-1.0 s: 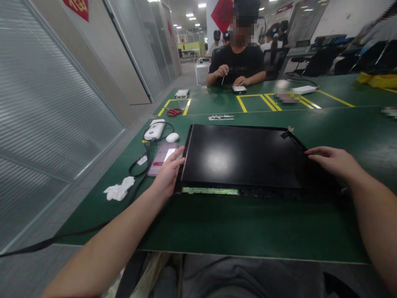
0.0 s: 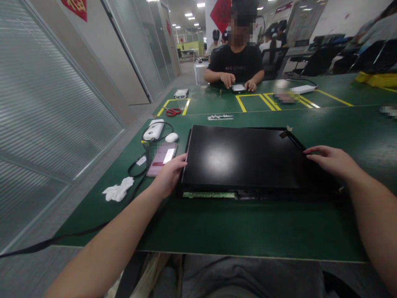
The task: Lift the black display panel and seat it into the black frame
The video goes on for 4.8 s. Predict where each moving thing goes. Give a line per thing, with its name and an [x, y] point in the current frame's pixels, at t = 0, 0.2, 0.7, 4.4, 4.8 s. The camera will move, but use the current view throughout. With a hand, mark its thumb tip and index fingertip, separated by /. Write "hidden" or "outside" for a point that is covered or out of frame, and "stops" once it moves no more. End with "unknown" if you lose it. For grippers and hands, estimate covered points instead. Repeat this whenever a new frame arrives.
black display panel: [247, 155] [248, 155] [249, 155] [345, 133] [349, 133]
left hand: [189, 165]/[197, 154] [198, 171]/[197, 155] [197, 171]/[195, 152] [205, 209]/[213, 179] [205, 209]/[213, 177]
right hand: [307, 156]/[305, 155] [307, 156]/[305, 155] [308, 156]/[305, 155] [358, 153]/[367, 150] [372, 147]/[381, 143]

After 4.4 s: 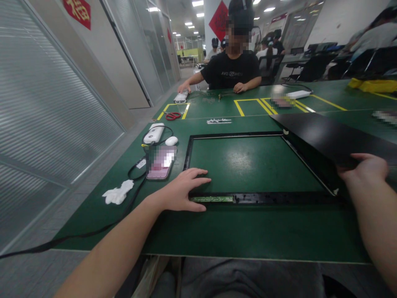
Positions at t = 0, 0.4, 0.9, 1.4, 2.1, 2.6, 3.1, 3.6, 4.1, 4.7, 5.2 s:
black display panel: [338, 137] [342, 136] [305, 138] [267, 140] [256, 137] [253, 148] [253, 150] stops
left hand: [204, 211]/[212, 182] [204, 211]/[212, 180] [192, 164]/[193, 152] [192, 167]/[190, 150] [192, 173]/[186, 156] [194, 178]/[190, 154] [193, 178]/[191, 151] [194, 178]/[194, 154] stops
right hand: [351, 156]/[360, 153] [364, 150]/[372, 146] unknown

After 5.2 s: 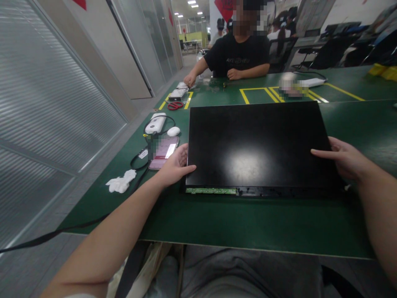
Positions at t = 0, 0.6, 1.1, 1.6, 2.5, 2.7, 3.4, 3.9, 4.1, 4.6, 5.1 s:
black display panel: [259, 144] [258, 144] [258, 145] [257, 148] [254, 152] [253, 152] [251, 152] stops
left hand: [198, 169]/[195, 147] [198, 168]/[196, 147] [197, 167]/[196, 145] [196, 168]/[192, 150] [198, 170]/[192, 155] [198, 169]/[193, 155] [198, 169]/[194, 155] [198, 169]/[194, 155] [198, 169]/[194, 154] [197, 169]/[192, 152] [193, 166]/[193, 151]
right hand: [308, 153]/[309, 141] [308, 153]/[308, 141] [307, 154]/[309, 142] [306, 151]/[308, 139] [300, 154]/[307, 147] [300, 153]/[306, 147] [299, 154]/[306, 147] [303, 152]/[309, 147] [305, 154]/[306, 149] [314, 153]/[311, 147] [313, 153]/[309, 150]

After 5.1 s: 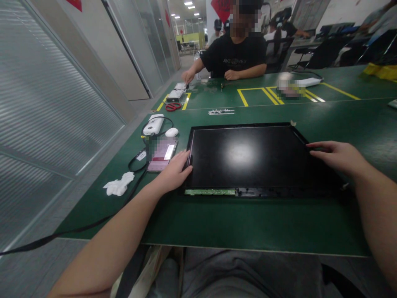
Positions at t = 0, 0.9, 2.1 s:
left hand: [192, 167]/[192, 152] [188, 164]/[192, 150] [186, 156]/[183, 143]

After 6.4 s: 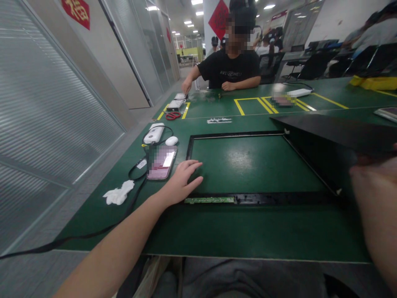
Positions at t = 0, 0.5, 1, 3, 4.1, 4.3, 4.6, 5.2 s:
black display panel: hidden hidden [336, 137] [237, 154] [246, 159] stops

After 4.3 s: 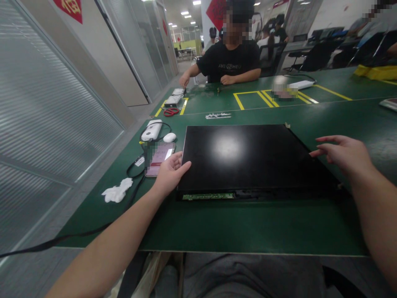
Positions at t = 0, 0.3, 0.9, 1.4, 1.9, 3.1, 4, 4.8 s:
right hand: [317, 149]/[314, 142] [317, 150]/[314, 144] [318, 149]/[312, 146] [315, 150]/[311, 147] stops

